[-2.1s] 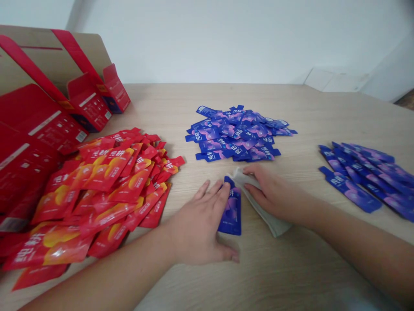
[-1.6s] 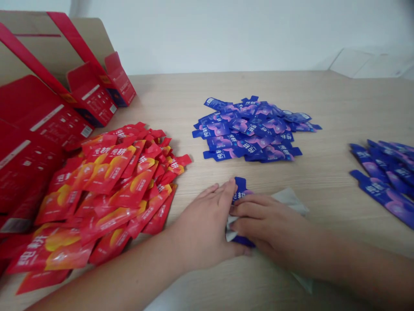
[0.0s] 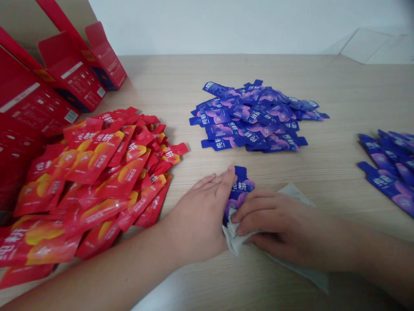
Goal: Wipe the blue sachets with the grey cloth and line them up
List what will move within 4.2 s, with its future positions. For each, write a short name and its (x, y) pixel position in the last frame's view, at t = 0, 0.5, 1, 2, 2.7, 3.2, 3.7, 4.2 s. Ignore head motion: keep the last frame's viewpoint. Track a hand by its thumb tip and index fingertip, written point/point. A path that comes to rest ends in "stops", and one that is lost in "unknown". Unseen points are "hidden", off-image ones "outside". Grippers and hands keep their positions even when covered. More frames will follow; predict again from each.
blue sachet: (238, 201) (240, 204) (238, 201) (240, 202) (238, 201) (241, 202) (239, 193) (241, 213)
grey cloth: (285, 235) (284, 210) (283, 224) (284, 223) (284, 236) (281, 194) (279, 199) (274, 215)
left hand: (243, 237)/(237, 172) (250, 242)/(236, 166) (247, 240)/(237, 169) (252, 240)/(238, 169) (242, 235)/(238, 171) (256, 250)/(259, 204) (228, 198)/(235, 183) (256, 266)/(243, 206)
right hand: (248, 240)/(238, 245) (254, 195)/(244, 194) (250, 226)/(239, 229) (248, 210)/(240, 211) (247, 229)/(236, 231) (264, 160)/(261, 158) (261, 167)/(257, 158) (262, 187)/(252, 180)

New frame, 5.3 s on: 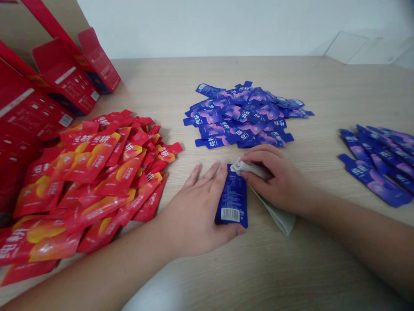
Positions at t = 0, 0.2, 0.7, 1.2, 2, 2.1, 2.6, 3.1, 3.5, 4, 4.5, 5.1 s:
blue sachet: (232, 198) (232, 197) (234, 198) (234, 198) (234, 196) (234, 197) (232, 196) (233, 199) (231, 196) (233, 197) (234, 195) (261, 189)
grey cloth: (270, 199) (270, 215) (273, 199) (274, 200) (272, 205) (275, 202) (274, 221) (277, 197) (276, 220) (276, 217) (275, 199) (279, 196)
left hand: (242, 232)/(229, 169) (241, 230)/(229, 167) (242, 231)/(227, 167) (242, 229)/(228, 168) (242, 228)/(229, 170) (242, 227)/(229, 169) (235, 230)/(232, 172) (241, 231)/(231, 170) (240, 231)/(232, 172) (239, 229)/(231, 171) (233, 218)/(234, 181) (245, 224)/(255, 187)
right hand: (243, 176)/(239, 166) (237, 208)/(232, 204) (240, 179)/(235, 174) (237, 185)/(231, 181) (237, 193)/(230, 191) (238, 182)/(232, 179) (244, 234)/(233, 238) (242, 181)/(235, 177) (239, 219)/(231, 220) (243, 210)/(237, 207) (245, 170)/(241, 166) (260, 192)/(234, 157)

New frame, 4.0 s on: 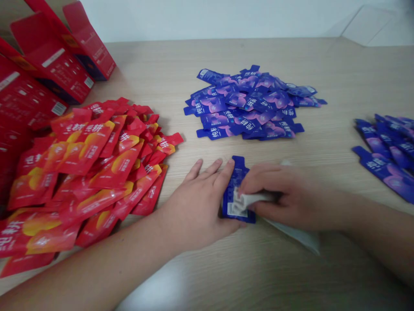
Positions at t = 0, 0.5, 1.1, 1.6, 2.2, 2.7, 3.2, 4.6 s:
blue sachet: (237, 191) (238, 189) (272, 184) outside hidden hidden hidden hidden
grey cloth: (281, 212) (280, 192) (285, 190) stops
blue sachet: (213, 79) (213, 79) (213, 79) (213, 79) (213, 79) (213, 79) (213, 79) (236, 42)
left hand: (243, 224)/(236, 163) (237, 212)/(238, 174) (251, 220)/(263, 181) (257, 243)/(268, 206) (258, 243)/(267, 206) (247, 210)/(258, 205) (248, 207)/(258, 202) (256, 229)/(273, 202)
right hand: (249, 205)/(242, 202) (251, 163)/(246, 158) (272, 188)/(240, 147) outside (354, 102)/(355, 91) (254, 78)/(266, 74) (253, 86)/(260, 72) (240, 52)/(244, 50)

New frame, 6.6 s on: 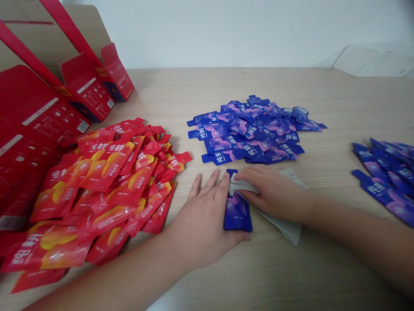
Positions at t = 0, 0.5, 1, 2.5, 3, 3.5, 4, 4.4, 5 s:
grey cloth: (275, 207) (276, 219) (277, 205) (274, 220) (279, 200) (273, 216) (274, 214) (272, 212) (272, 208)
left hand: (247, 237)/(231, 176) (244, 234)/(234, 178) (241, 216)/(232, 176) (245, 240)/(230, 175) (247, 235)/(231, 175) (249, 234)/(232, 176) (243, 232)/(232, 176) (244, 237)/(233, 177) (248, 234)/(232, 178)
right hand: (241, 191)/(233, 184) (247, 225)/(236, 229) (243, 194)/(234, 190) (247, 224)/(238, 225) (247, 183)/(238, 179) (240, 220)/(231, 218) (240, 234)/(230, 220) (243, 238)/(234, 217) (244, 218)/(236, 214)

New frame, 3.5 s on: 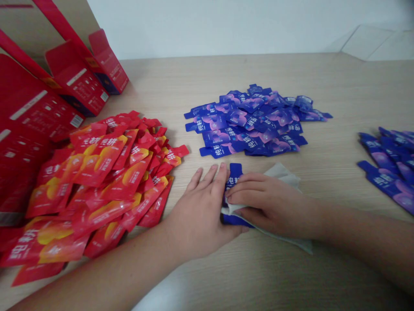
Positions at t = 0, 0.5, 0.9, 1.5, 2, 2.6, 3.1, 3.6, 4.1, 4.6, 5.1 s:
grey cloth: (273, 209) (272, 206) (270, 204) (270, 200) (274, 200) (278, 205) (279, 192) (277, 206) (277, 199) (276, 207) (277, 196)
left hand: (247, 228)/(230, 170) (242, 226)/(231, 169) (242, 230)/(231, 170) (247, 228)/(231, 172) (247, 228)/(233, 170) (242, 227)/(231, 171) (245, 227)/(230, 169) (245, 228)/(231, 170) (242, 216)/(232, 169) (239, 216)/(233, 168) (243, 219)/(231, 169)
right hand: (238, 214)/(229, 212) (238, 228)/(227, 214) (241, 232)/(231, 211) (242, 211)/(235, 208) (239, 200)/(230, 197) (247, 220)/(240, 227) (242, 180)/(234, 180) (244, 222)/(236, 227) (241, 185)/(235, 182) (240, 210)/(234, 212) (245, 191)/(235, 190)

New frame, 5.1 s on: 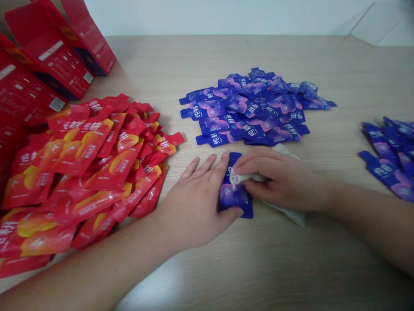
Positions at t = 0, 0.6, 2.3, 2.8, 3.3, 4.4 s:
grey cloth: (277, 187) (278, 185) hidden hidden hidden (275, 203)
blue sachet: (235, 187) (236, 186) (236, 179) (237, 176) (231, 172) (231, 188)
left hand: (240, 209)/(229, 158) (245, 226)/(247, 177) (228, 197)/(241, 176) (226, 198)/(239, 175) (223, 186)/(234, 156) (247, 225)/(233, 161)
right hand: (243, 182)/(233, 180) (247, 157)/(243, 153) unknown

